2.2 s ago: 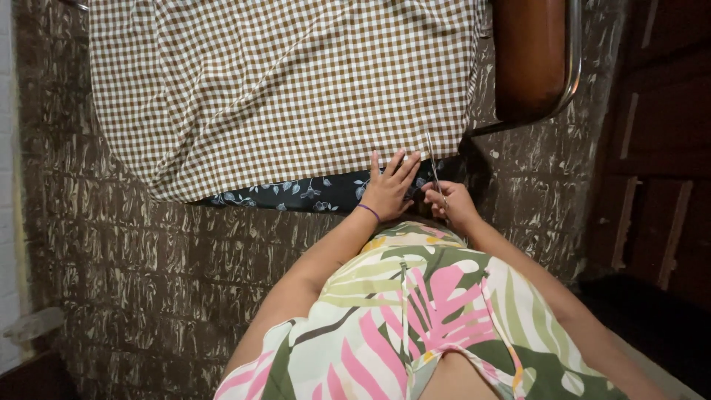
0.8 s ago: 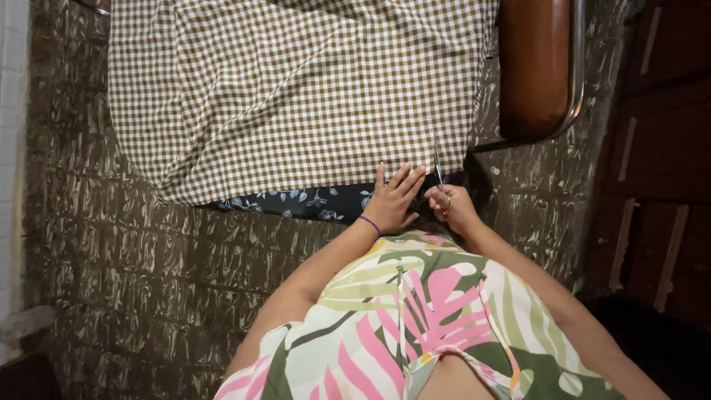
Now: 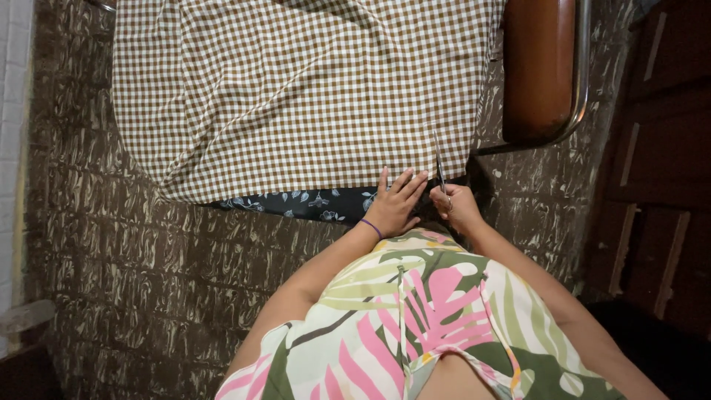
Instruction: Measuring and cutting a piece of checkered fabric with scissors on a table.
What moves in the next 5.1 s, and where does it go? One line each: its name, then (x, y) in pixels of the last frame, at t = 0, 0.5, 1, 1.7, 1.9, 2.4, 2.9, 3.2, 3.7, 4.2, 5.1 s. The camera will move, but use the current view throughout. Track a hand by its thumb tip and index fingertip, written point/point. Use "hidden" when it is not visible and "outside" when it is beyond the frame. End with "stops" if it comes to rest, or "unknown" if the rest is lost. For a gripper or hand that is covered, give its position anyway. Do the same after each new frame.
brown and white checkered fabric: (302, 94) (303, 94) (305, 89) (306, 84) (304, 77) (298, 75) (302, 70) (308, 64) (315, 57) (316, 55) (317, 46)
metal scissors: (442, 180) (442, 178) (443, 157) (440, 154) (437, 145) (438, 136) (439, 135) (440, 134) (439, 111) (439, 112) (441, 101)
left hand: (418, 220)/(427, 182) (417, 219)/(427, 181) (418, 218)/(428, 181) (419, 219)/(426, 181) (415, 215)/(422, 180) (410, 220)/(421, 181) (411, 208)/(419, 180) (409, 197)/(416, 175) (401, 191)/(409, 173) stops
right hand: (429, 190)/(432, 197) (429, 189)/(432, 195) (430, 161)/(434, 178) (427, 163)/(432, 174) (429, 149)/(431, 164) (428, 138)/(432, 154) (425, 142)/(435, 157) (426, 143)/(430, 153) (430, 113)/(426, 129) (430, 115)/(428, 131) (432, 103)/(428, 119)

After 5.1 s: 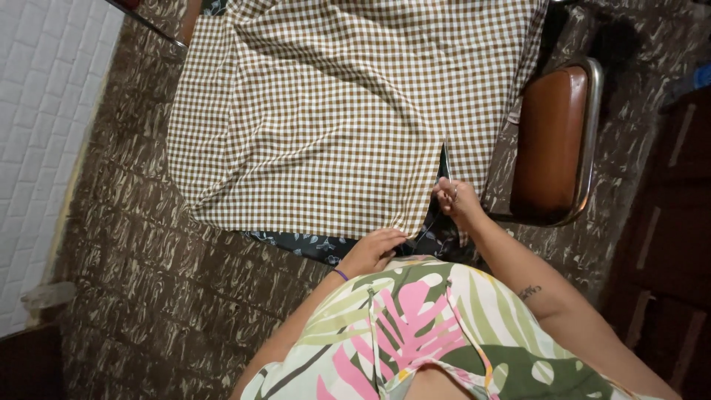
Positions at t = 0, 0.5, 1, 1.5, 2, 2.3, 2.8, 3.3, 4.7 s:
brown and white checkered fabric: (342, 117) (345, 114) (346, 113) (347, 110) (349, 110) (350, 109) (351, 107) stops
metal scissors: (449, 173) (449, 158) (447, 159) (448, 151) (448, 137) (447, 137) (447, 130) (444, 117) (442, 97)
left hand: (395, 252)/(407, 239) (393, 251)/(406, 239) (391, 252)/(406, 242) (387, 253)/(405, 243) (385, 255)/(404, 244) (383, 255)/(404, 245) (380, 256)/(403, 246) (381, 255)/(401, 247) (389, 259)/(400, 250)
right hand: (440, 174)/(435, 186) (440, 159)/(436, 172) (436, 163)/(436, 174) (439, 152)/(435, 166) (439, 138)/(437, 153) (435, 142)/(436, 154) (440, 129)/(434, 144) (436, 119)/(433, 135) (435, 97)/(431, 115)

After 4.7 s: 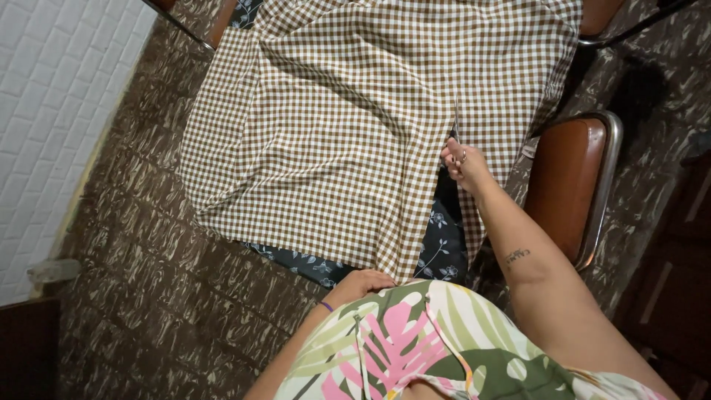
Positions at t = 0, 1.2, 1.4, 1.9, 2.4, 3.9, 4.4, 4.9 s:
brown and white checkered fabric: (364, 131) (362, 122) (363, 122) (364, 121) (364, 119) (365, 118) (365, 135) (339, 141)
metal scissors: (457, 136) (454, 115) (454, 114) (454, 111) (454, 94) (446, 144) (428, 236) (433, 251)
left hand: (383, 293)/(396, 284) (385, 296)/(396, 286) (385, 294)/(394, 284) (385, 295)/(395, 283) (387, 293)/(394, 285) (382, 279)/(393, 268) (220, 224)/(203, 228) (192, 208)/(197, 210)
right hand: (449, 135)/(443, 151) (446, 114)/(441, 132) (445, 113)/(441, 130) (439, 114)/(441, 126) (443, 93)/(439, 112) (429, 150)/(438, 155) (422, 270)/(441, 250) (423, 274)/(432, 274)

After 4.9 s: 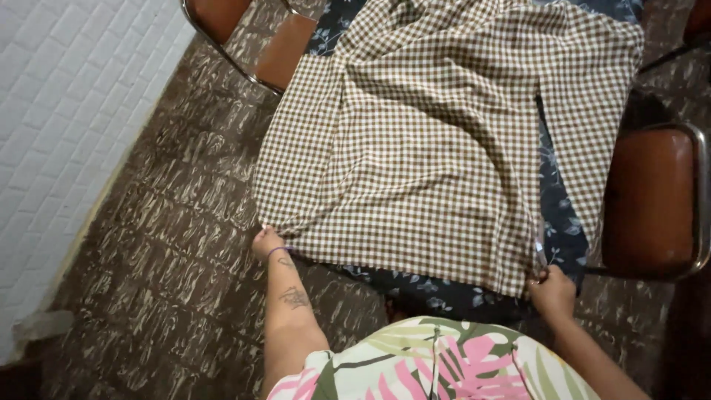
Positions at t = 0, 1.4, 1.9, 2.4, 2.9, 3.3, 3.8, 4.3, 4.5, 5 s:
brown and white checkered fabric: (435, 150) (427, 173) (432, 166) (458, 173) (483, 175) (478, 164) (482, 152) (498, 153) (511, 150) (524, 144)
metal scissors: (540, 256) (566, 322) (565, 333) (669, 351) outside outside (653, 71) (598, 43) (636, 36) (662, 50)
left hand: (267, 226)/(270, 229) (353, 245)/(319, 225) (363, 255)/(331, 224) (497, 291)/(469, 255) (541, 293)/(499, 259) (536, 291)/(494, 256) (533, 281)/(499, 248) (593, 257)/(551, 241) (593, 260)/(552, 245) (604, 240)/(558, 229)
right hand: (533, 280)/(542, 279) (564, 357)/(569, 355) (545, 356)/(563, 360) (643, 368)/(661, 367) outside outside (643, 101)/(659, 78) (610, 60)/(621, 51) (638, 60)/(646, 47) (638, 63)/(655, 48)

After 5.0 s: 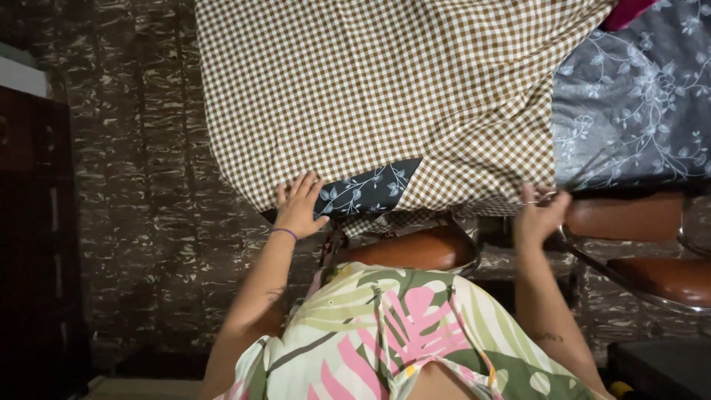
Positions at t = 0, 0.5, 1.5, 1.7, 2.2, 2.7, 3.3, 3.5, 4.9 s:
brown and white checkered fabric: (372, 98) (346, 93) (346, 93) (346, 93) (337, 80) (340, 79) stops
metal scissors: (544, 196) (403, 215) (383, 185) (383, 187) (394, 175) (398, 172) (400, 172) (401, 173) (412, 168)
left hand: (329, 217)/(323, 180) (344, 216)/(346, 180) (310, 210)/(320, 175) (308, 202)/(312, 183) (307, 196)/(307, 184) stops
right hand: (524, 183)/(545, 189) (393, 215)/(389, 225) (378, 173)/(369, 184) (377, 177)/(368, 188) (388, 164)/(381, 175) (391, 160)/(383, 172) (390, 161)/(383, 174) (390, 161)/(383, 174) (404, 155)/(397, 168)

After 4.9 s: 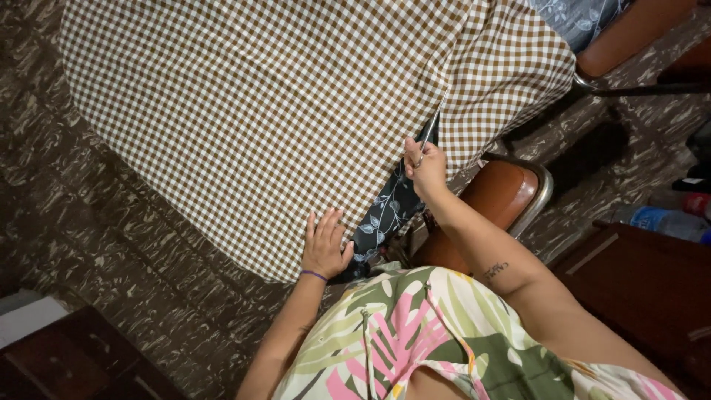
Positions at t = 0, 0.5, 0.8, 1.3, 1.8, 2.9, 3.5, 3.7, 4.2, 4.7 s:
brown and white checkered fabric: (306, 117) (307, 117) (309, 117) (309, 127) (334, 127) (363, 121) (359, 134) (362, 137) (365, 145) (363, 143)
metal scissors: (425, 142) (425, 142) (427, 150) (509, 129) (542, 36) (501, 141) (463, 171) (471, 167) (475, 200) (461, 195)
left hand: (353, 240)/(344, 229) (353, 241)/(344, 230) (353, 240)/(344, 229) (353, 243)/(344, 229) (350, 234)/(346, 219) (312, 267)/(312, 263) (420, 195)/(388, 176) (424, 195)/(392, 176) (420, 201)/(422, 183) (424, 200)/(421, 181)
right hand: (408, 137)/(411, 153) (406, 139)/(410, 155) (413, 146)/(419, 166) (494, 138)/(510, 132) (544, 69)/(555, 62) (529, 157)/(524, 142) (484, 190)/(473, 161) (488, 193)/(472, 161) (481, 214)/(481, 220) (462, 210)/(461, 211)

